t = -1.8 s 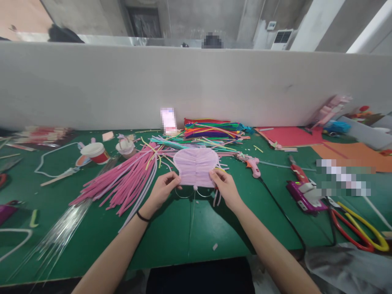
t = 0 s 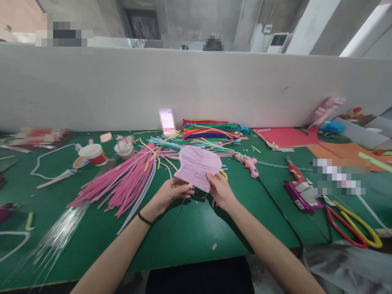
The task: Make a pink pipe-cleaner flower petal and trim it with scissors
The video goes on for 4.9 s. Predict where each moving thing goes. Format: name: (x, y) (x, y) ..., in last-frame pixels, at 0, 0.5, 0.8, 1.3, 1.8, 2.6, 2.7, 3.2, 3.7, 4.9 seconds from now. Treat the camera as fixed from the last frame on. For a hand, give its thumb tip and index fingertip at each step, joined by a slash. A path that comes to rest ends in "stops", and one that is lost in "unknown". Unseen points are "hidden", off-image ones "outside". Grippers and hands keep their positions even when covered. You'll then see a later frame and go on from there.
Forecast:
light pink pipe-cleaner petal on a wire stem: (198, 167) (198, 165) (198, 165) (199, 165) (201, 165) (186, 155) (178, 148) (205, 172) (209, 172) (220, 187)
left hand: (192, 187)/(192, 185) (190, 183)/(188, 187) (191, 184)/(187, 188) (191, 187)/(188, 187) (188, 181)/(191, 187) (182, 177)/(182, 176) (176, 175)/(176, 173) (175, 181)/(187, 169) (185, 180)/(185, 183) (186, 180)/(186, 174)
right hand: (207, 173)/(204, 169) (205, 174)/(202, 171) (204, 174)/(202, 172) (206, 173)/(204, 171) (207, 171)/(206, 170) (212, 169)/(207, 166) (216, 166)/(207, 165) (216, 170)/(212, 167) (219, 168)/(217, 166) (225, 169)/(228, 174)

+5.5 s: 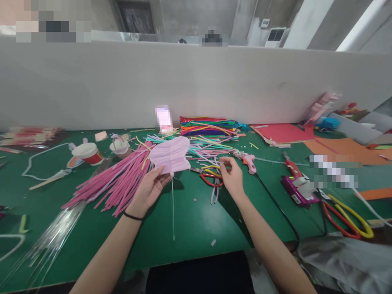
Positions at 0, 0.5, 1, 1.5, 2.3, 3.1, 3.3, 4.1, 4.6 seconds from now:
short light pink pipe-cleaner piece: hidden hidden (194, 172) (189, 175) (187, 177) hidden hidden (186, 177) (188, 175)
left hand: (165, 168)/(166, 165) (166, 168)/(169, 166) (168, 169)/(168, 162) (179, 176)/(171, 161) (181, 179)/(176, 163) (182, 178)/(177, 165) stops
right hand: (221, 164)/(219, 161) (209, 159)/(208, 160) (202, 174)/(196, 173) (199, 175)/(193, 174) (199, 175)/(196, 175) (197, 176)/(196, 176) (197, 177)/(195, 176) (195, 179)/(194, 175) (199, 173)/(199, 172)

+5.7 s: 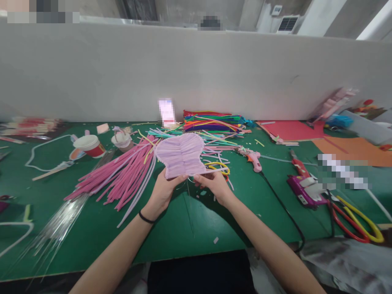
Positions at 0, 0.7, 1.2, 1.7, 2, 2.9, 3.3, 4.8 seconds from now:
light pink pipe-cleaner petal on a wire stem: (181, 155) (184, 155) (183, 154) (183, 155) (175, 154) (189, 164) stops
short light pink pipe-cleaner piece: (208, 172) (211, 171) (211, 171) (212, 171) (218, 165) (188, 175) (189, 178) (201, 165)
left hand: (188, 175)/(183, 163) (191, 178)/(186, 166) (191, 178)/(188, 167) (189, 175)/(186, 166) (184, 172)/(181, 167) (173, 162)/(184, 169) (179, 172)/(179, 178) (185, 181)/(182, 170)
right hand: (194, 177)/(194, 178) (196, 175)/(196, 177) (196, 174)/(195, 176) (195, 175)/(194, 176) (202, 169)/(202, 169) (203, 177)/(199, 175) (202, 179)/(202, 179) (209, 173)/(208, 170)

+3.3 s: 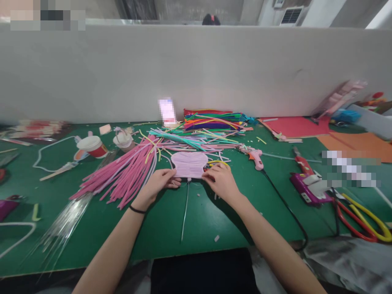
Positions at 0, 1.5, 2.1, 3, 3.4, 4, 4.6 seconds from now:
light pink pipe-cleaner petal on a wire stem: (189, 164) (189, 163) (189, 163) (192, 155) (207, 169) (207, 167) (197, 154)
short light pink pipe-cleaner piece: (189, 176) (201, 164) (200, 162) hidden hidden hidden hidden
left hand: (179, 171)/(179, 177) (185, 180)/(182, 169) (186, 181)/(180, 165) (172, 163)/(171, 158) (180, 170)/(192, 174) (190, 177)/(187, 170) (197, 179)/(197, 178)
right hand: (203, 178)/(202, 178) (209, 172)/(209, 169) (201, 178)/(200, 176) (204, 167)/(206, 167) (209, 165)/(203, 166) unknown

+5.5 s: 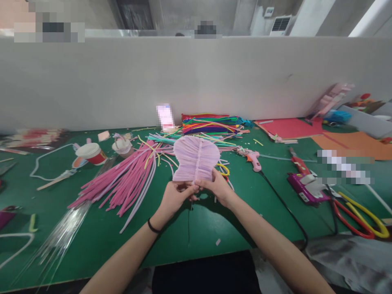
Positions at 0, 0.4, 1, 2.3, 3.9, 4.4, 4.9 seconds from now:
light pink pipe-cleaner petal on a wire stem: (196, 159) (198, 160) (199, 159) (197, 161) (175, 162) stops
left hand: (200, 188)/(197, 189) (201, 189)/(198, 191) (201, 187)/(197, 189) (200, 187)/(197, 189) (180, 174)/(180, 174) stops
right hand: (196, 182)/(198, 170) (198, 181)/(199, 170) (197, 180)/(200, 170) (203, 170)/(199, 169) (205, 150)/(202, 150) (205, 143)/(202, 142) (214, 106)/(212, 108)

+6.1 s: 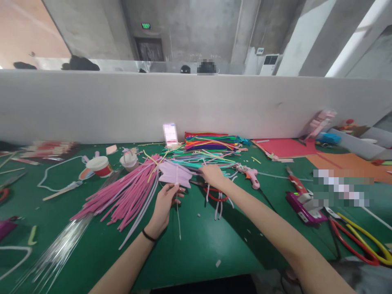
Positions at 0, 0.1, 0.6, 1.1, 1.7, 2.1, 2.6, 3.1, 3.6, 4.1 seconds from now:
light pink pipe-cleaner petal on a wire stem: (176, 174) (174, 173) (174, 169) (176, 173) (177, 174) (177, 174) (177, 172) (189, 169) (193, 175) (195, 180)
long light pink pipe cleaner: hidden hidden (199, 156) (247, 160) (228, 169) (231, 170) (212, 178) (194, 197) (178, 194) (190, 195)
left hand: (180, 185)/(179, 187) (179, 185)/(179, 187) (177, 185)/(175, 185) (177, 185)/(176, 185) (177, 185)/(176, 186) (178, 185)/(177, 186) (180, 186)/(178, 187) (188, 192)/(186, 190) (190, 197)/(190, 191) (170, 188)/(171, 184)
right hand: (202, 175)/(201, 173) (202, 169)/(199, 167) (204, 164)/(198, 160) (242, 160)/(233, 160) (229, 165)/(221, 169) (233, 163)/(228, 172) (223, 169)/(217, 175) (201, 190)/(195, 178) (203, 192)/(197, 189) (219, 196)/(210, 193)

